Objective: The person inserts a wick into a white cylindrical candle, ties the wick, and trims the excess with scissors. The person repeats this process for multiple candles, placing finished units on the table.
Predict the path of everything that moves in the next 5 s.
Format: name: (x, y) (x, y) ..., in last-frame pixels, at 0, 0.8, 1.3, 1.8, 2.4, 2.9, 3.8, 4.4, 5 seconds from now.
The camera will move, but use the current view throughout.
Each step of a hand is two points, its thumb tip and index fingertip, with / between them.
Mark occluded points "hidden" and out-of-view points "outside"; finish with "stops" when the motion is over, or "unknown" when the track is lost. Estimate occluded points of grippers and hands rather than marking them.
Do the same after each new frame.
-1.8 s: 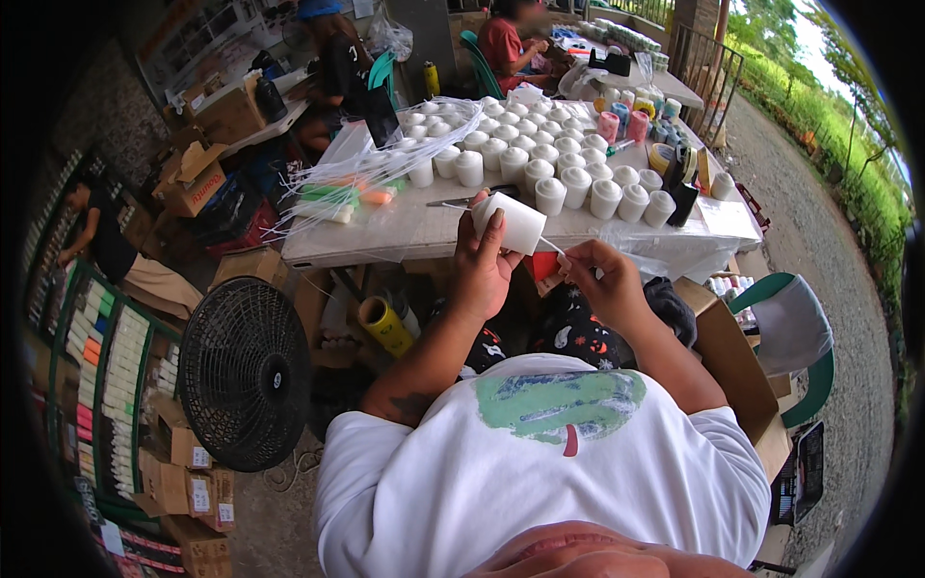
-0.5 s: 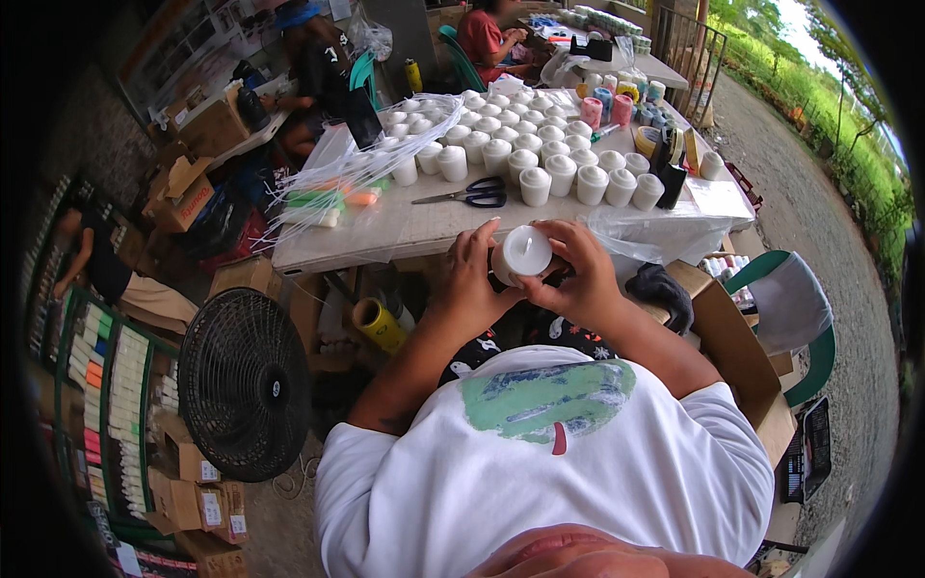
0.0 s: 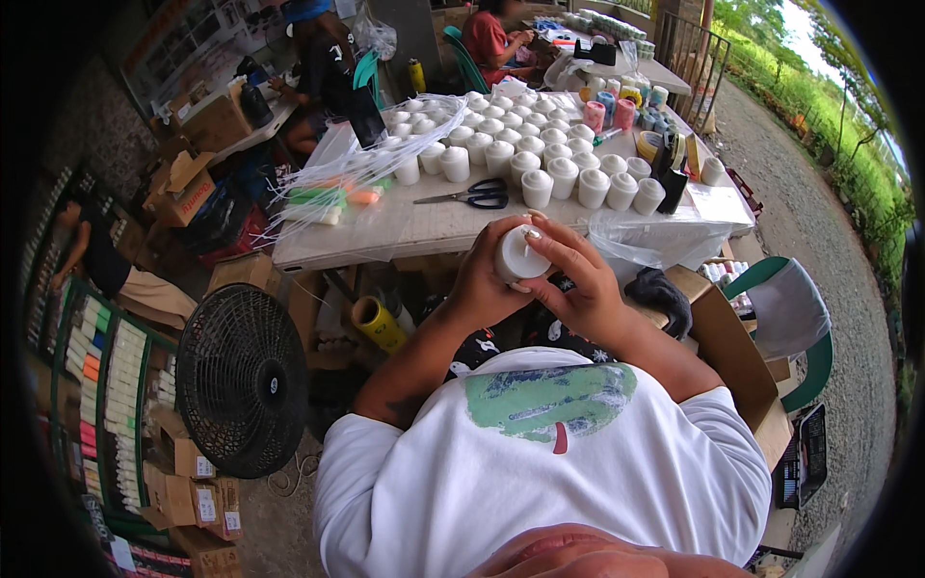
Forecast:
white cylindrical candle: (522, 254) (522, 269) (519, 276) (510, 273) (507, 262) (505, 271) (508, 272) (439, 269) (448, 259)
blue-handled scissors: (465, 197) (465, 197) (465, 197) (465, 197) (465, 197) (465, 197) (465, 197) (464, 197) (502, 191)
short white wick: (526, 250) hidden hidden (517, 277) (513, 260) (508, 266) hidden hidden hidden
left hand: (543, 283)/(524, 222) (531, 289)/(529, 237) (533, 301)/(527, 244) (527, 289)/(520, 240) (528, 288)/(507, 237) (528, 295)/(490, 239) (534, 303)/(502, 244) (464, 285)/(431, 250) (465, 269)/(443, 235)
right hand: (523, 289)/(529, 233) (550, 265)/(539, 259) (549, 283)/(535, 270) (531, 286)/(524, 278) (507, 301)/(505, 226) (500, 308)/(503, 238) (511, 309)/(498, 264) (490, 201)/(484, 190) (497, 216)/(496, 209)

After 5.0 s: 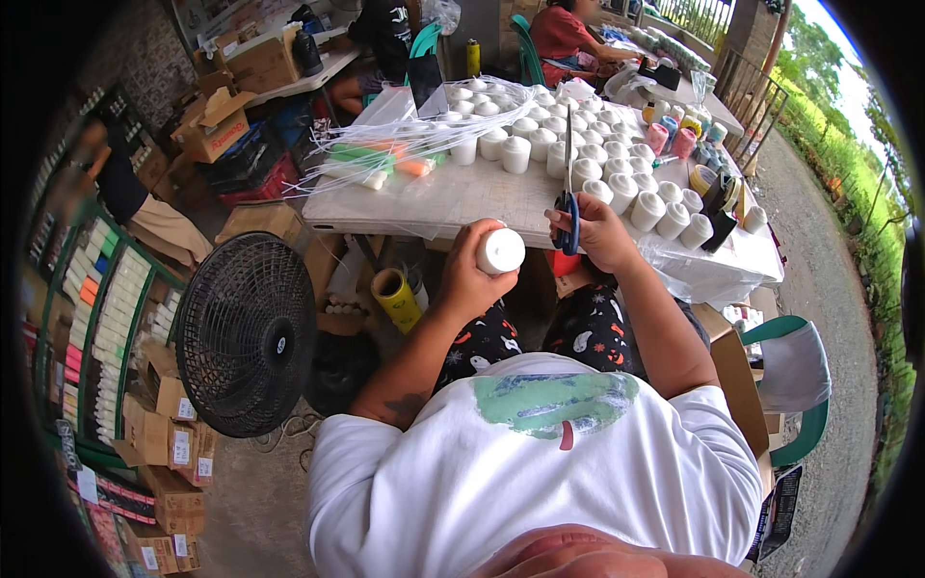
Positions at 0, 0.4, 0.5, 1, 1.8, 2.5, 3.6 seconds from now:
white cylindrical candle: (500, 251) (546, 246) (562, 245) (566, 248) (555, 250) (556, 254) (563, 255)
blue-handled scissors: (568, 195) (746, 261) (650, 248) (647, 254) (703, 255) (730, 278) (705, 250)
left hand: (515, 266)/(501, 226) (554, 261)/(551, 223) (561, 260)/(560, 221) (563, 263)/(561, 221) (563, 265)/(562, 223) (563, 268)/(563, 226) (570, 274)/(573, 228)
right hand: (557, 219)/(555, 211) (657, 270)/(659, 232) (613, 262)/(615, 233) (610, 281)/(618, 247) (633, 280)/(648, 248) (634, 296)/(648, 263) (630, 291)/(641, 255)

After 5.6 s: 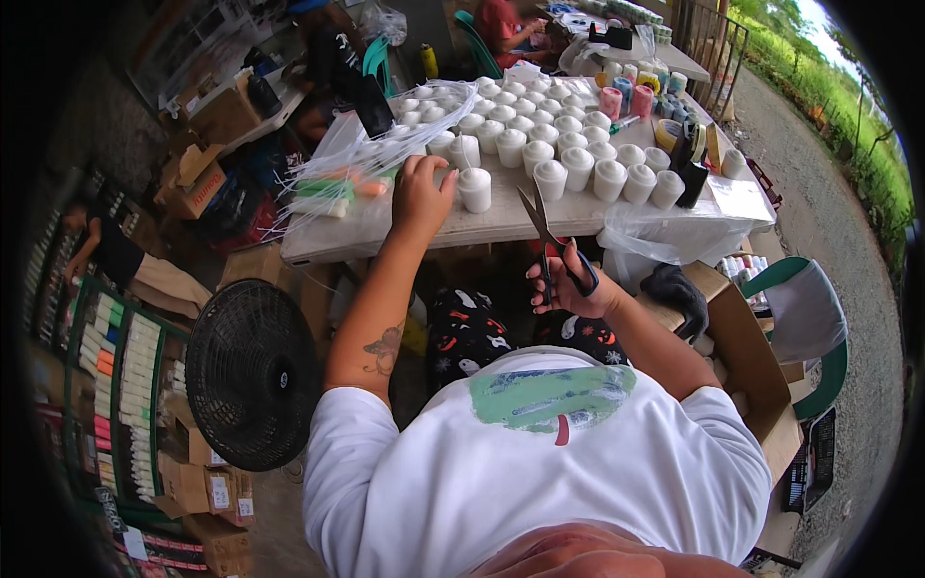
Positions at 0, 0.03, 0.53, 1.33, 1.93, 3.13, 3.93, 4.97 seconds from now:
white cylindrical candle: (476, 189) (476, 189) (476, 189) (476, 189) (476, 189) (447, 175) stops
blue-handled scissors: (546, 236) (541, 238) (489, 200) (498, 194) (511, 200) stops
white wick piece: hidden hidden (462, 135) (459, 128) (448, 198) (571, 200) (560, 193) hidden
left hand: (455, 176)/(451, 153) (454, 171)/(448, 151) (467, 136)/(456, 140) (451, 129)/(445, 137) (442, 197)/(451, 193) (463, 183)/(430, 161) (487, 214)/(474, 190) (422, 129)/(420, 128)
right hand: (570, 240)/(533, 276) (562, 239)/(526, 275) (512, 188)/(484, 238) (497, 190)/(496, 224) (518, 217)/(520, 202) (579, 213)/(571, 202) (567, 195)/(572, 196) (560, 242)/(555, 229)

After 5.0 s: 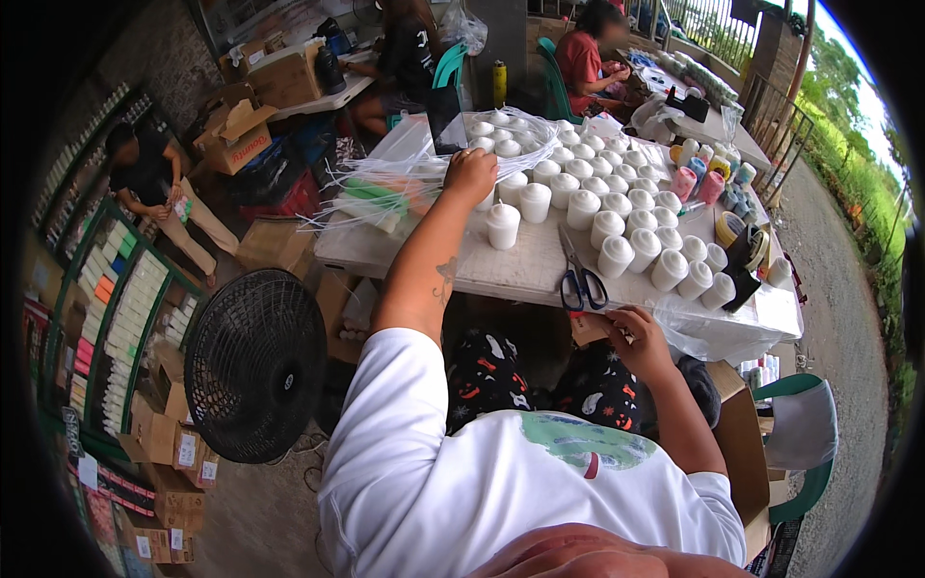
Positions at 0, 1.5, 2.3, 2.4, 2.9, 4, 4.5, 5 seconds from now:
white cylindrical candle: (503, 225) (503, 225) (505, 217) (492, 211) stops
long white wick: hidden (745, 434) (679, 428) (676, 427) (676, 429) (666, 426) (680, 428) (692, 361)
plastic bag of colored candles: (383, 199) (383, 199) (383, 199) (383, 199) (395, 206) (372, 213) stops
right hand: (610, 330)/(609, 316) (682, 426)/(674, 331) (740, 356)/(723, 356) (736, 355)/(719, 356) (730, 361)/(714, 360) (710, 353)/(693, 354) (722, 348)/(712, 332) (693, 361)/(691, 353)

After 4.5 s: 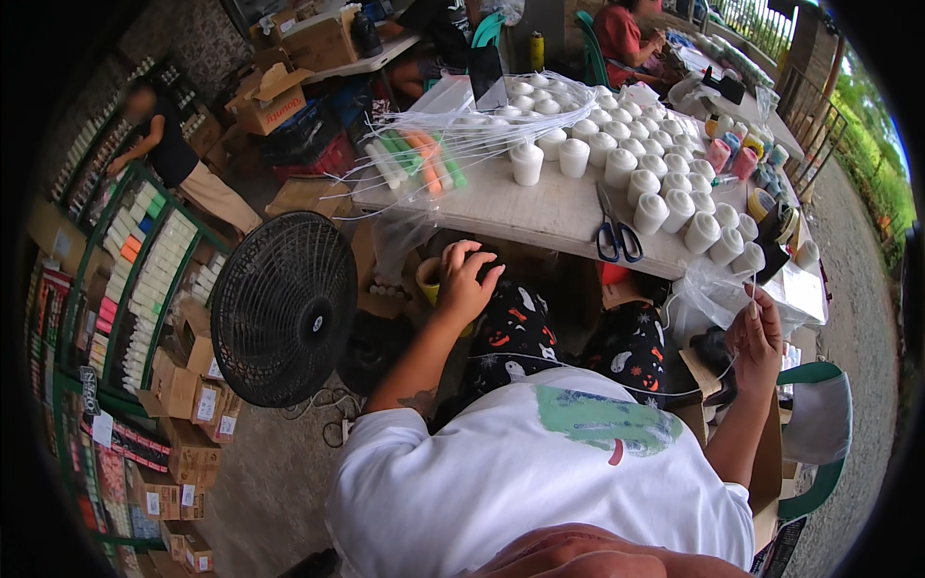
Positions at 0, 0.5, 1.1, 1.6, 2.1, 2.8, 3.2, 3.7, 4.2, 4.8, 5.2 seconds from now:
white cylindrical candle: (526, 163) (526, 163) (526, 163) (526, 163) (523, 158) (513, 158) (470, 144) stops
white cylindrical candle: (535, 143) (535, 143) (535, 143) (535, 143) (535, 143) (535, 143) (535, 143) (535, 143) (535, 143) (535, 143) (553, 141)
long white wick: (708, 386) (723, 311) (705, 348) (655, 325) (661, 324) (673, 322) (685, 312) (678, 316) (643, 339) (638, 336) (662, 319)
left hand: (501, 271)/(493, 249) (567, 279)/(572, 281) (578, 305)/(570, 300) (536, 270)/(538, 269) (543, 156)/(503, 140) (522, 161)/(465, 120) (486, 150)/(451, 130) (595, 284)/(603, 256) (565, 280)/(564, 284) (596, 293)/(594, 290) (544, 166)/(537, 143)
right hand: (751, 306)/(742, 290) (724, 314)/(722, 305) (776, 382)/(794, 345) (667, 331)/(661, 329) (675, 338)/(673, 339) (685, 340)/(681, 343) (697, 329)/(689, 332) (688, 335)/(683, 335) (658, 357)/(654, 354) (640, 336)/(640, 341) (665, 329)/(663, 329)

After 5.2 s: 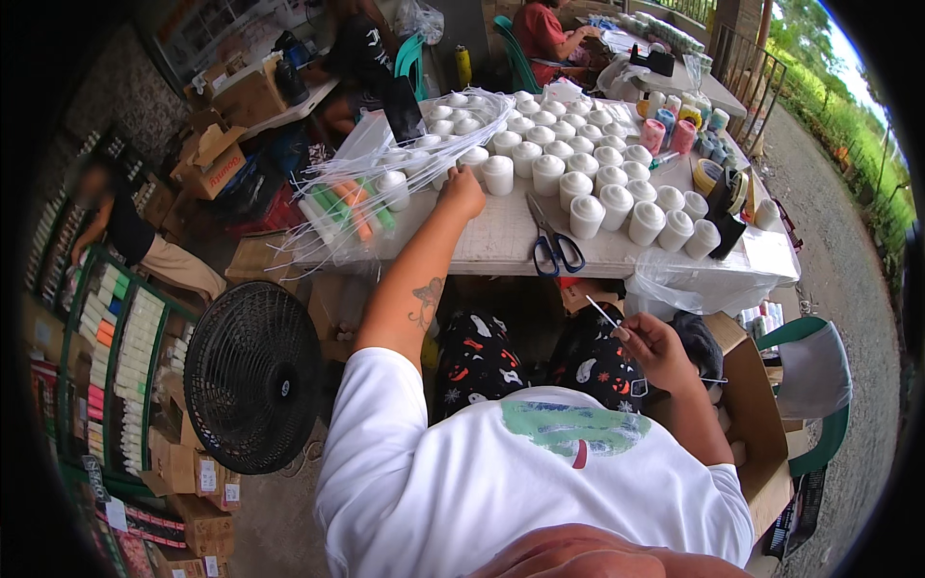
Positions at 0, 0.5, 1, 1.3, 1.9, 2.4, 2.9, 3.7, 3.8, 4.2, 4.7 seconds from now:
white cylindrical candle: (473, 163) (480, 162) (477, 185) (475, 255) (499, 274) (497, 283) (494, 287) (534, 347) (528, 345) (500, 325) (491, 318)
long white wick: (616, 325) (629, 339) (629, 340) (622, 319) (567, 310) (565, 314) (586, 308) (588, 342) (589, 348) (629, 330) (628, 337)
left hand: (471, 189)/(461, 166) (488, 179)/(466, 152) (490, 196)/(451, 165) (482, 262)/(434, 215) (458, 258)/(493, 250) (465, 269)/(487, 252) (483, 279)/(478, 250) (545, 333)/(541, 327) (539, 334)/(533, 327) (484, 298)/(496, 292) (492, 306)/(490, 278)
right hand: (620, 335)/(618, 334) (630, 345)/(627, 347) (632, 345)/(629, 344) (626, 331)/(627, 324) (577, 322)/(579, 312) (578, 328)/(578, 320) (598, 322)/(597, 312) (600, 349)/(602, 341) (601, 354)/(605, 347) (638, 343)/(643, 340) (638, 351)/(641, 348)

